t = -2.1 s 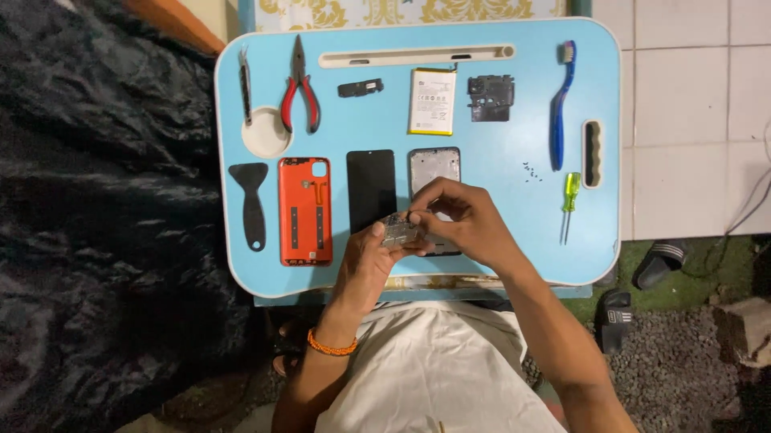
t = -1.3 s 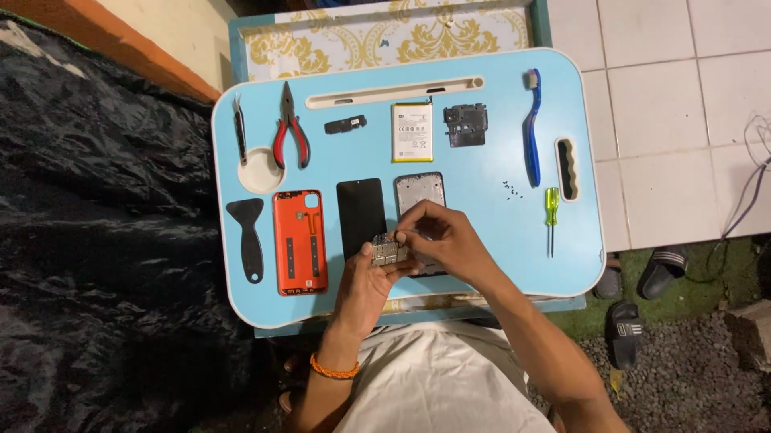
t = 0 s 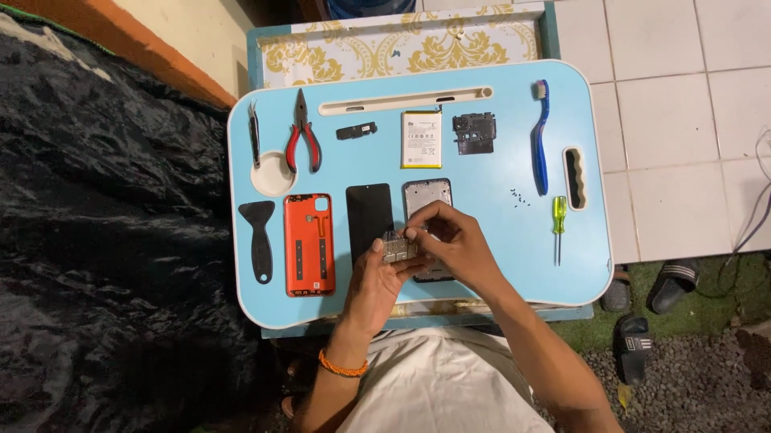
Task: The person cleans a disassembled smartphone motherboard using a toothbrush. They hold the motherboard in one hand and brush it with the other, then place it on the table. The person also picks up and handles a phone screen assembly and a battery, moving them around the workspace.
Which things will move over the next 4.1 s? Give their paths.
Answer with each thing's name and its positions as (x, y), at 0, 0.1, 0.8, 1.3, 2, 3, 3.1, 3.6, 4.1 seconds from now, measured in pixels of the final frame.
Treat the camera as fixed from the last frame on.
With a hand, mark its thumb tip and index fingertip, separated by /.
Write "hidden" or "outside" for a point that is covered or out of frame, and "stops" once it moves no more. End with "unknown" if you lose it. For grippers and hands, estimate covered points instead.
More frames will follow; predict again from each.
smartphone motherboard: (404, 247) (403, 242) (405, 233) (414, 235) (417, 233) (419, 238) (421, 237) (416, 227) (364, 157)
left hand: (382, 240)/(400, 248) (379, 235)/(397, 245) (373, 229)/(405, 244) (386, 239)/(394, 239) (390, 238)/(397, 235) (393, 246)/(397, 233) (400, 251)/(393, 224) (394, 246)/(382, 212) (370, 250)/(377, 255)
right hand: (409, 233)/(408, 225) (412, 229)/(409, 220) (428, 226)/(428, 230) (439, 228)/(438, 233) (443, 230)/(441, 233) (445, 237)/(443, 237) (446, 236)/(444, 236) (441, 225)/(438, 226) (382, 147)/(383, 156)

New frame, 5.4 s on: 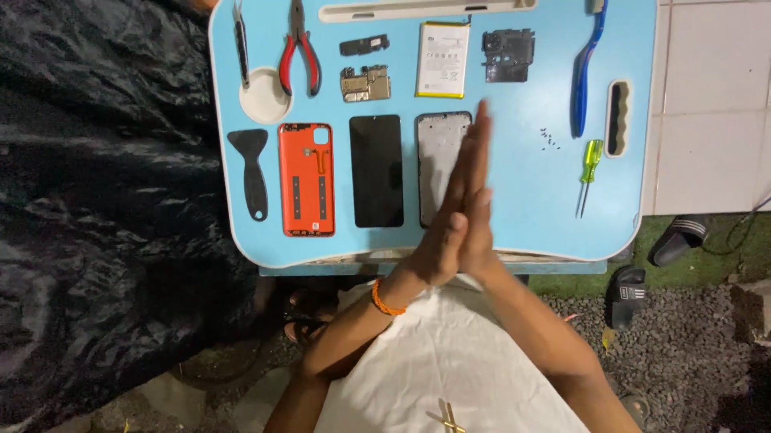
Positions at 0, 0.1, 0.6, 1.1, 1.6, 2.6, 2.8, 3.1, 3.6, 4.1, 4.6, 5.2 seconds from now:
left hand: (464, 213)/(466, 144) (450, 201)/(452, 131) (461, 204)/(453, 129) (451, 211)/(452, 143) (448, 228)/(453, 159) (439, 229)/(459, 225) (414, 221)/(433, 218) (395, 211)/(419, 208) (402, 210)/(423, 208) (390, 215)/(413, 212) (396, 219)/(415, 219) (389, 164)/(448, 141)
right hand: (446, 190)/(450, 125) (460, 193)/(468, 125) (449, 217)/(471, 137) (439, 209)/(461, 145) (465, 205)/(459, 145) (470, 115)/(467, 105) (468, 117)/(463, 108) (464, 118)/(465, 111) (464, 118)/(465, 112) (475, 115)/(474, 110) (479, 112)/(476, 114) (492, 231)/(490, 221)

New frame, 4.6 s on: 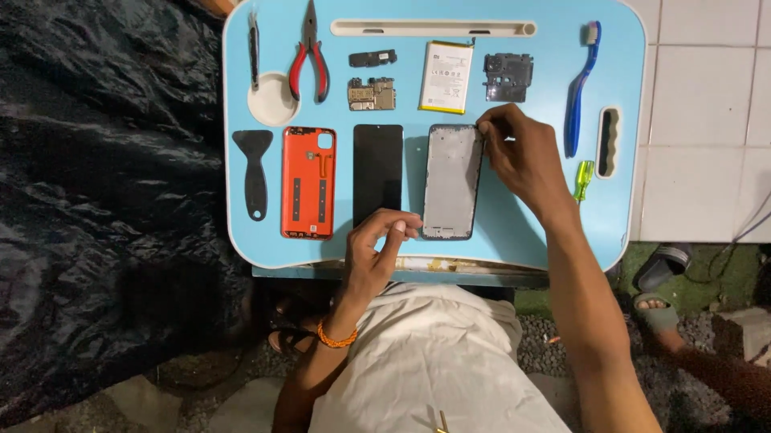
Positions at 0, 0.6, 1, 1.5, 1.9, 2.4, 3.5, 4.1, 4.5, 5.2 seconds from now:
silver phone frame with black rim: (452, 182) (454, 176) (453, 168) (436, 150) (430, 157) (486, 154) (450, 143) (456, 159) (454, 163) (444, 174)
left hand: (400, 219)/(418, 220) (398, 163)/(455, 145) (415, 138)/(480, 130) (398, 138)/(452, 109) (387, 168)/(422, 113) (413, 178)/(440, 141) (414, 140)/(478, 139) (424, 153)/(470, 149) (426, 154)/(466, 145) (413, 173)/(450, 155)
right hand: (485, 121)/(482, 123) (492, 238)/(490, 227) (484, 244)/(463, 228) (472, 213)/(481, 199) (479, 201)/(480, 182) (502, 96)/(492, 83) (488, 115)/(480, 91) (480, 156)/(481, 131) (476, 161)/(474, 137) (466, 169)/(464, 146)

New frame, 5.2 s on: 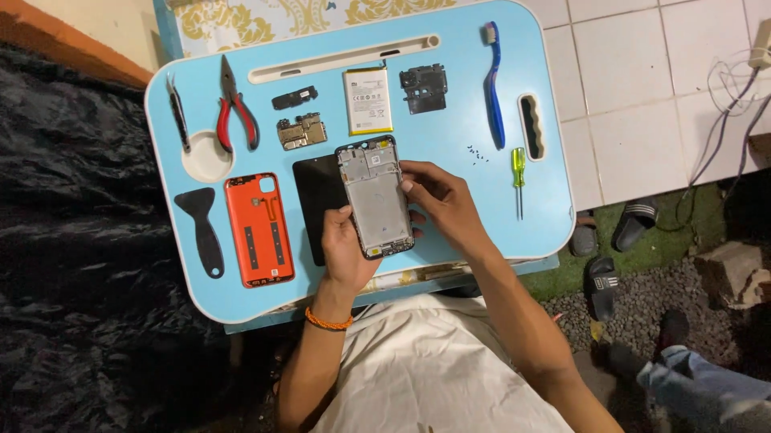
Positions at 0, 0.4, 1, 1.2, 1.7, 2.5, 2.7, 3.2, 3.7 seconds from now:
left hand: (349, 202)/(381, 177) (355, 203)/(382, 179) (350, 198)/(375, 177) (358, 193)/(377, 170) (366, 207)/(357, 185) (355, 157)/(357, 128) (365, 138)/(363, 109) (367, 169)/(370, 146) (301, 129)/(307, 104)
right hand: (399, 187)/(394, 165) (402, 192)/(396, 171) (402, 181)/(397, 163) (408, 172)/(405, 154) (414, 189)/(416, 175) (406, 145)/(399, 130) (390, 125)/(383, 105) (401, 155)/(390, 138) (384, 137)/(375, 123)

